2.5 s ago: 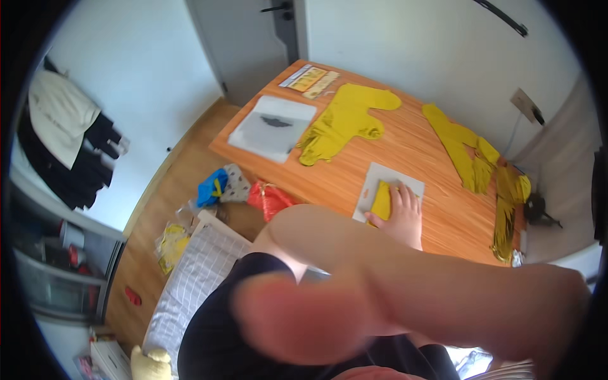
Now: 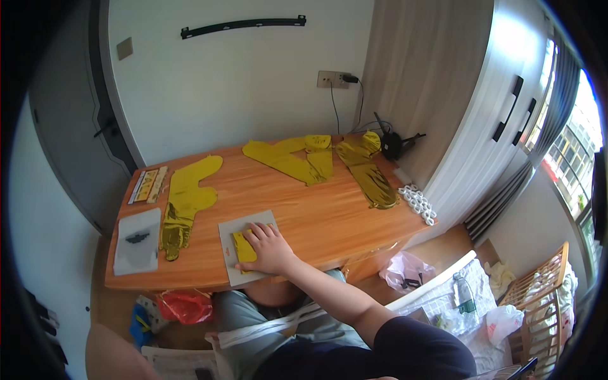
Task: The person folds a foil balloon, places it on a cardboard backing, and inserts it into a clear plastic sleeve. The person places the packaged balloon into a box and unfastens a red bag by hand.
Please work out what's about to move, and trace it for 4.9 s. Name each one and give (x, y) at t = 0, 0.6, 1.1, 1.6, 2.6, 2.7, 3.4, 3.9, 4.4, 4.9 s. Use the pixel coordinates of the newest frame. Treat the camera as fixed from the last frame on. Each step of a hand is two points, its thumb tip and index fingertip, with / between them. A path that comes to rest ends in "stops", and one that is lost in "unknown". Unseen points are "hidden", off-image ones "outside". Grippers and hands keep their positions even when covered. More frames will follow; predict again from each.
clear plastic sleeve: (138, 240) (138, 240) (138, 240) (138, 240) (138, 240) (138, 240) (136, 245) (136, 245) (148, 241) (188, 262)
left hand: (104, 304)/(103, 293) (62, 331)/(76, 334) (196, 365)/(186, 343) unknown

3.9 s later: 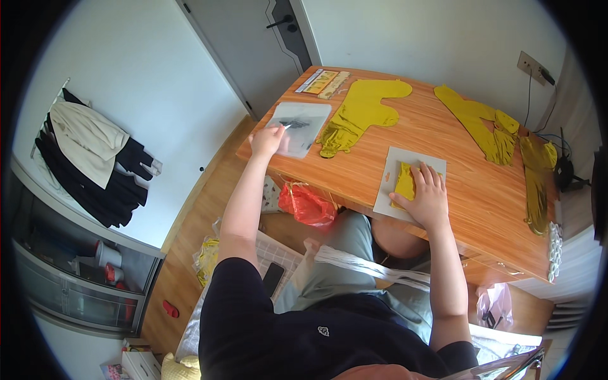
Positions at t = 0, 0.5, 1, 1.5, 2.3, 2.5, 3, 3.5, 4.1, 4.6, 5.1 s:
folded gold foil balloon: (410, 186) (410, 186) (410, 186) (452, 202) (461, 195) (461, 196) (461, 196) (461, 196) (462, 195) (462, 197) (461, 201)
grey cardboard backing: (410, 186) (410, 186) (410, 186) (452, 199) (463, 193) (463, 194) stops
clear plastic sleeve: (294, 127) (315, 125) (348, 166) (371, 184) (398, 189) (400, 191) (402, 183) (404, 181) (411, 171) (414, 171) (416, 173)
left hand: (283, 127)/(281, 130) (295, 113)/(295, 114) (350, 178)/(349, 153) (386, 201)/(394, 176) (433, 211)/(439, 176) (436, 203)/(435, 166) (426, 197)/(421, 164) (429, 184)/(425, 159) (437, 178)/(432, 154) (440, 175)/(439, 153) (440, 179)/(442, 157)

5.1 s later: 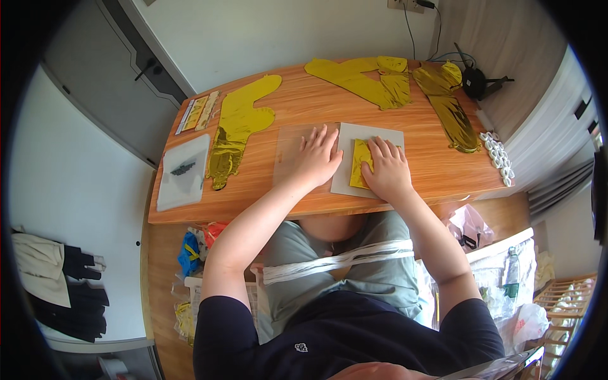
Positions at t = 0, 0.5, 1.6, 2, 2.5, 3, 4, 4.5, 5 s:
folded gold foil balloon: (370, 164) (368, 165) (350, 168) (353, 168) (344, 170) (344, 177) (336, 176) (331, 176) (330, 176)
grey cardboard backing: (368, 161) (367, 162) (347, 166) (348, 166) (335, 168) (336, 174) (328, 172) stops
clear plastic sleeve: (311, 160) (314, 160) (316, 165) (318, 164) (317, 167) (320, 171) (315, 169) stops
left hand: (340, 152)/(333, 130) (340, 152)/(337, 132) (348, 161)/(339, 139) (348, 160)/(340, 136) (346, 162)/(339, 139) (349, 169)/(345, 144) (334, 161)/(341, 142) (334, 165)/(338, 144) (333, 166)/(339, 146)
right hand: (365, 162)/(373, 139) (364, 162)/(371, 140) (356, 159)/(359, 133) (366, 164)/(369, 145) (351, 165)/(354, 145) (359, 206)/(363, 160) (347, 208)/(356, 160) (337, 205)/(349, 157) (338, 203)/(349, 157)

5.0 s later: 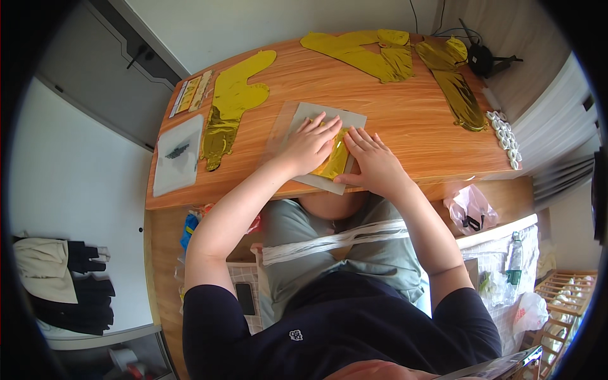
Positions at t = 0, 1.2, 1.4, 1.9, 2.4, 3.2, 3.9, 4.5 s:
folded gold foil balloon: (329, 152) (313, 151) (327, 162) (317, 170) (335, 180) (343, 176) (346, 166) hidden
grey cardboard backing: (322, 148) (308, 149) (323, 158) (320, 165) (339, 175) (345, 170) (345, 160) hidden
clear plastic sleeve: (312, 146) (310, 150) (325, 162) (321, 169) (339, 180) (344, 176) (347, 166) hidden
left hand: (331, 142)/(338, 121) (336, 148)/(343, 125) (340, 170)/(359, 140) (295, 245)/(296, 265) (329, 213)/(341, 213) (328, 253)/(350, 241) (360, 180)/(359, 148) unknown
right hand: (337, 181)/(349, 133) (338, 174)/(341, 152) (351, 184)/(347, 165) (346, 199)/(339, 182) (345, 218)/(345, 202) (395, 196)/(396, 182) (488, 101)/(490, 99) (487, 100)/(491, 97)

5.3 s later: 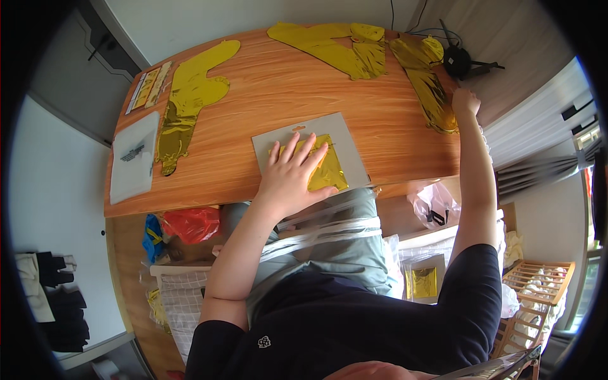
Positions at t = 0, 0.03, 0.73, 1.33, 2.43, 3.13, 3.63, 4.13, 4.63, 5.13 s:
thin clear straw: hidden hidden (451, 88) (371, 168) (351, 168) (354, 165) (353, 167) (353, 164) (353, 164) hidden
right hand: (458, 93)/(460, 95) (458, 93)/(460, 95) (456, 97)/(458, 94) (385, 173)/(385, 170) (362, 161)/(361, 158) (348, 179)/(354, 171) (321, 216)/(324, 185) (320, 217)/(327, 179) (324, 217)/(329, 178) (357, 186)/(362, 166)

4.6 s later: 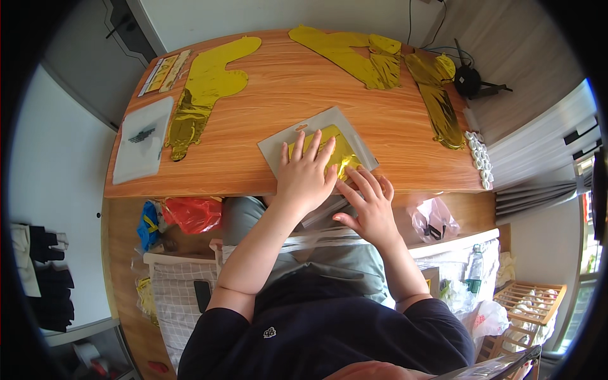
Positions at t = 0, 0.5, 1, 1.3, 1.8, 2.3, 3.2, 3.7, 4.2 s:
clear plastic sleeve: (322, 161) (323, 162) (322, 162) (322, 163) (315, 162) (315, 162) (314, 166) (310, 167) (312, 157)
left hand: (332, 167)/(329, 139) (332, 167)/(332, 141) (336, 173)/(338, 145) (338, 179)/(341, 147) unknown
right hand: (330, 218)/(338, 181) (364, 191)/(371, 172) (361, 197)/(363, 180) (368, 186)/(365, 177) (346, 179)/(346, 166) (350, 163)/(343, 156) (337, 169)/(333, 139) (330, 173)/(330, 137) (330, 180)/(332, 128)

